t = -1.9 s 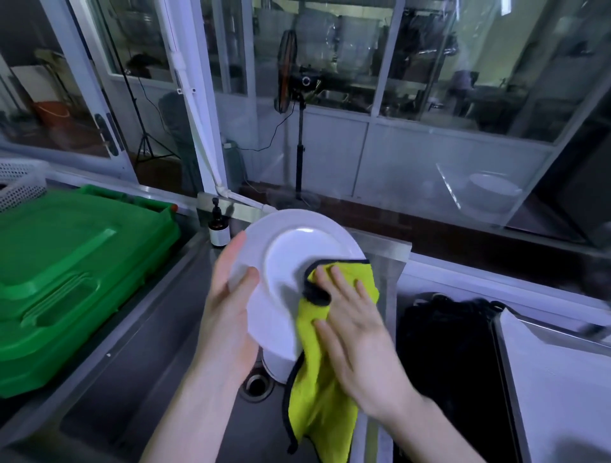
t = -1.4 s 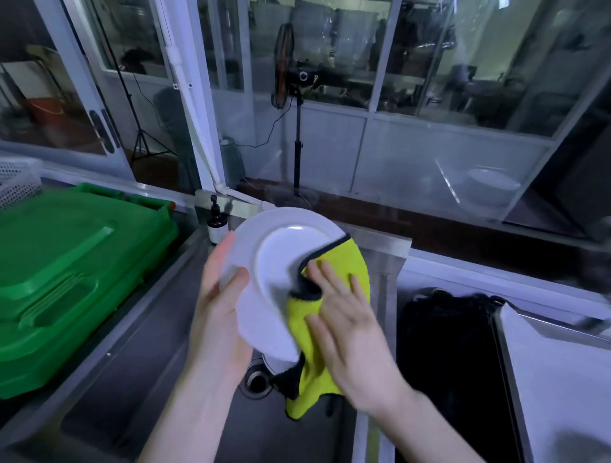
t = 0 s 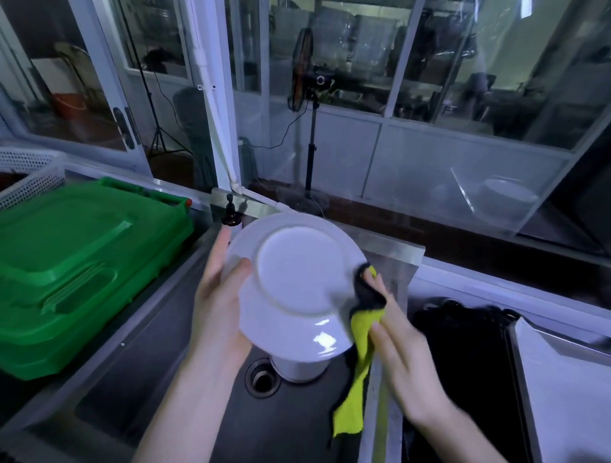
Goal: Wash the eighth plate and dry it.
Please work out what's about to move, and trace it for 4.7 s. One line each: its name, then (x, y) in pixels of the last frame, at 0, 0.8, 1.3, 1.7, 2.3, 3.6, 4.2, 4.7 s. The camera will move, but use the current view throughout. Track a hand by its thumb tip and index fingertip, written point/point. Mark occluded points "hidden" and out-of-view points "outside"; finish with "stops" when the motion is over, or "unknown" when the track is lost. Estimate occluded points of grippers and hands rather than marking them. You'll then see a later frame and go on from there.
white round plate: (297, 286) (319, 267) (315, 299) (298, 306) (253, 278) (277, 284) (392, 339) outside
yellow-green cloth with dark trim: (361, 348) (327, 354) (364, 326) (335, 329) (275, 305) (293, 326) (405, 427) outside
left hand: (249, 259)/(227, 223) (270, 248)/(260, 215) (292, 278)/(273, 226) (265, 279)/(255, 239) (227, 262)/(218, 237) (236, 252)/(250, 266) (337, 306)/(351, 293) (537, 420)/(556, 407)
right hand: (371, 318)/(359, 283) (295, 359)/(282, 316) (363, 253)/(350, 274) (320, 253)/(322, 273) (283, 289)/(276, 294) (317, 302)/(310, 294) (439, 366)/(438, 370) outside

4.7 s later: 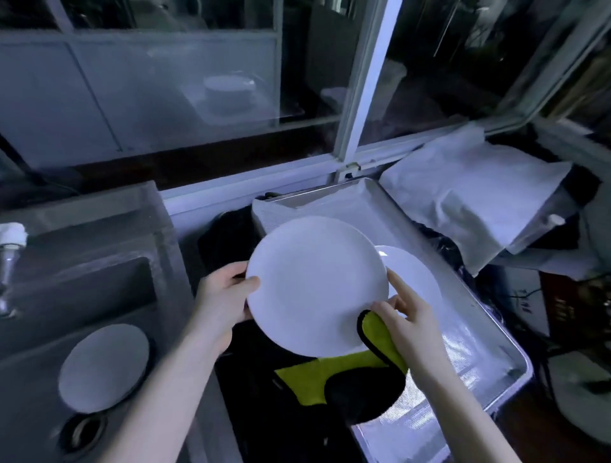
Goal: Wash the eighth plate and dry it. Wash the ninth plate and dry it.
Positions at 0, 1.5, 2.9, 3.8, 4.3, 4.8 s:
white round plate: (317, 285) (423, 278) hidden hidden hidden hidden
white round plate: (104, 368) (104, 368) (104, 368) (101, 366) (68, 382) outside
yellow-green cloth with dark trim: (353, 374) (389, 385) (113, 394) (156, 392) (120, 401) (67, 398)
left hand: (255, 283)/(260, 264) (348, 284)/(349, 282) (21, 416)/(22, 406) (64, 395)/(61, 380) (30, 399)/(20, 385) outside
right hand: (372, 303)/(374, 262) (438, 308)/(442, 282) (61, 356)/(58, 351) (134, 348)/(142, 338) (117, 354)/(122, 344) (64, 357)/(61, 357)

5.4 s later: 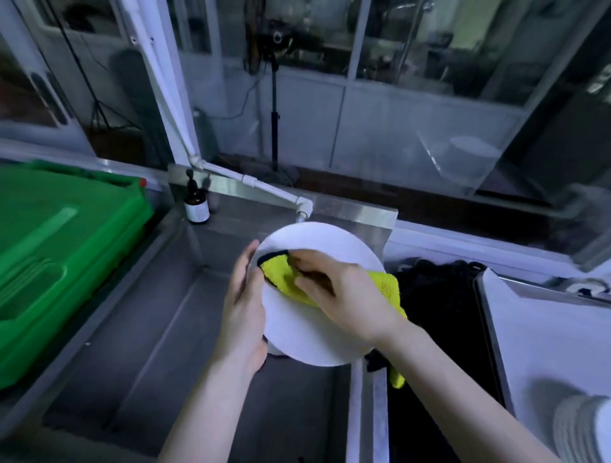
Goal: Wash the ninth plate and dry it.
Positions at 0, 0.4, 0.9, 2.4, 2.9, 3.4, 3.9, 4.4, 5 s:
white round plate: (320, 294) (323, 266) (308, 236) (329, 280) (292, 274) (307, 278) (277, 251) (275, 242) (284, 270)
yellow-green cloth with dark trim: (329, 291) (291, 312) (323, 312) (332, 319) (326, 326) (376, 295) (346, 278) (331, 332) (376, 283)
left hand: (256, 261)/(259, 236) (253, 240)/(260, 211) (237, 211)/(239, 179) (257, 243)/(265, 212) (221, 245)/(227, 215) (243, 235)/(256, 206) (211, 243)/(212, 208) (208, 224)/(211, 190) (221, 230)/(238, 205)
right hand: (299, 278)/(290, 255) (292, 318)/(271, 289) (304, 286)/(290, 253) (303, 230)/(299, 182) (339, 235)/(344, 234) (304, 212)/(315, 205) (335, 217)/(324, 202) (327, 244)/(328, 254) (340, 238)/(322, 201)

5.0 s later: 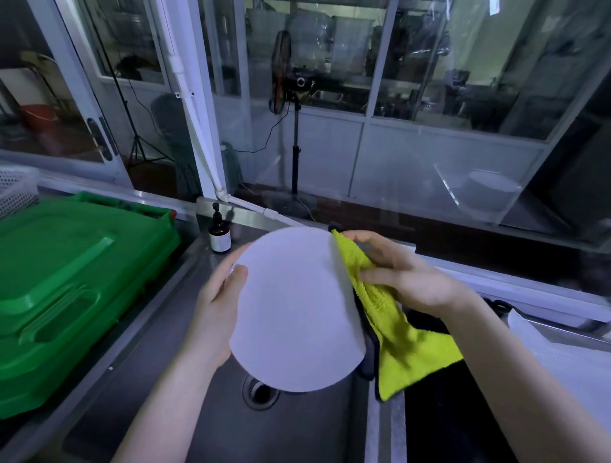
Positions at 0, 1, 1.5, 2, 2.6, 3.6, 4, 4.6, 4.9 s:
white round plate: (301, 308) (292, 315) (300, 291) (300, 294) (300, 288) (309, 293) (301, 291) (303, 298) (308, 327)
yellow-green cloth with dark trim: (391, 325) (353, 337) (324, 357) (369, 311) (357, 337) (351, 329) (373, 349) (354, 349) (367, 330)
left hand: (243, 267)/(260, 245) (265, 254)/(286, 236) (265, 297)/(252, 278) (266, 272)/(266, 249) (263, 272)/(260, 248) (274, 266)/(268, 230) (257, 265)/(248, 231) (266, 269)/(267, 232) (304, 279)/(297, 226)
right hand: (356, 278)/(338, 241) (339, 269)/(334, 259) (359, 269)/(355, 268) (329, 234)/(331, 228) (359, 264)/(359, 255) (351, 246)/(350, 230) (356, 265)/(354, 255) (354, 273)/(350, 263) (319, 267)/(323, 262)

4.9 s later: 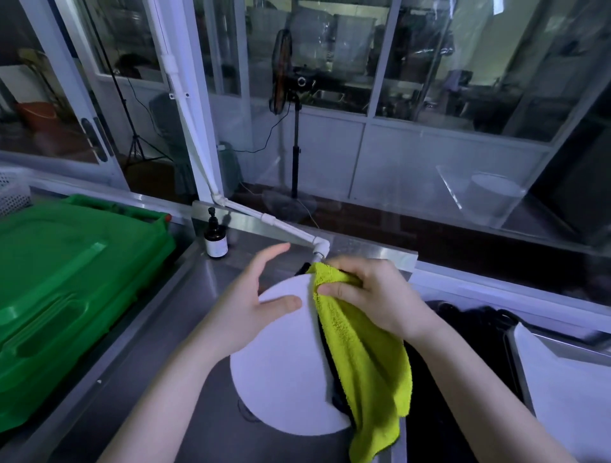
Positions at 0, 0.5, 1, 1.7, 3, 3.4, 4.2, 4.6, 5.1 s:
white round plate: (304, 353) (297, 317) (305, 306) (303, 316) (288, 308) (292, 300) (287, 302) (263, 292) (279, 315)
yellow-green cloth with dark trim: (368, 358) (332, 357) (331, 362) (328, 374) (297, 400) (284, 365) (302, 371) (288, 351) (311, 347)
left hand: (301, 299)/(293, 241) (249, 282)/(251, 265) (254, 292)/(253, 278) (256, 300)/(252, 284) (251, 306)/(233, 285) (240, 286)/(235, 261) (243, 286)/(237, 269) (215, 278)/(210, 255) (240, 293)/(235, 267)
right hand: (317, 287)/(321, 280) (343, 272)/(343, 268) (365, 265)/(362, 269) (363, 278)/(359, 277) (302, 370)/(300, 326) (277, 287)/(277, 250) (271, 340)/(265, 298) (304, 257)/(304, 227) (273, 244)/(279, 223)

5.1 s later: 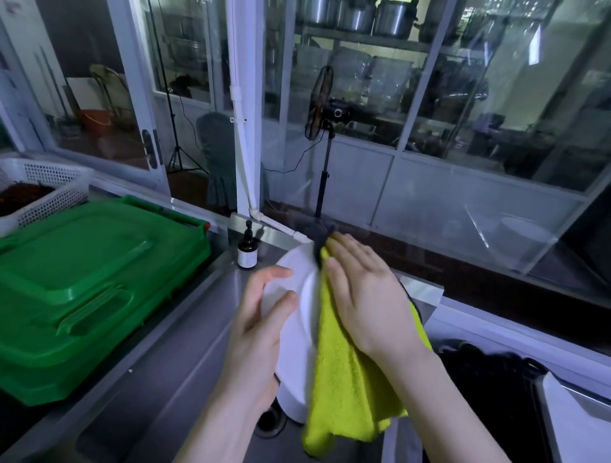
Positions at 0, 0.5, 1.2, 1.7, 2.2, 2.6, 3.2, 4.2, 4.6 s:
white round plate: (331, 323) (324, 315) (318, 276) (324, 318) (307, 298) (305, 293) (302, 294) (496, 384) outside
yellow-green cloth with dark trim: (351, 358) (362, 364) (319, 360) (359, 337) (334, 382) (332, 345) (360, 344) outside outside
left hand: (300, 298)/(294, 275) (287, 288)/(284, 276) (271, 263)/(266, 253) (296, 290)/(283, 244) (263, 279)/(256, 249) (271, 275)/(268, 251) (266, 268)/(258, 257) (422, 341)/(426, 324) outside
right hand: (327, 259)/(329, 241) (342, 258)/(341, 238) (339, 339)/(339, 300) (299, 284)/(288, 251) (360, 327)/(362, 292) (346, 285)/(345, 266) (340, 328)/(356, 286) outside/(601, 435) outside

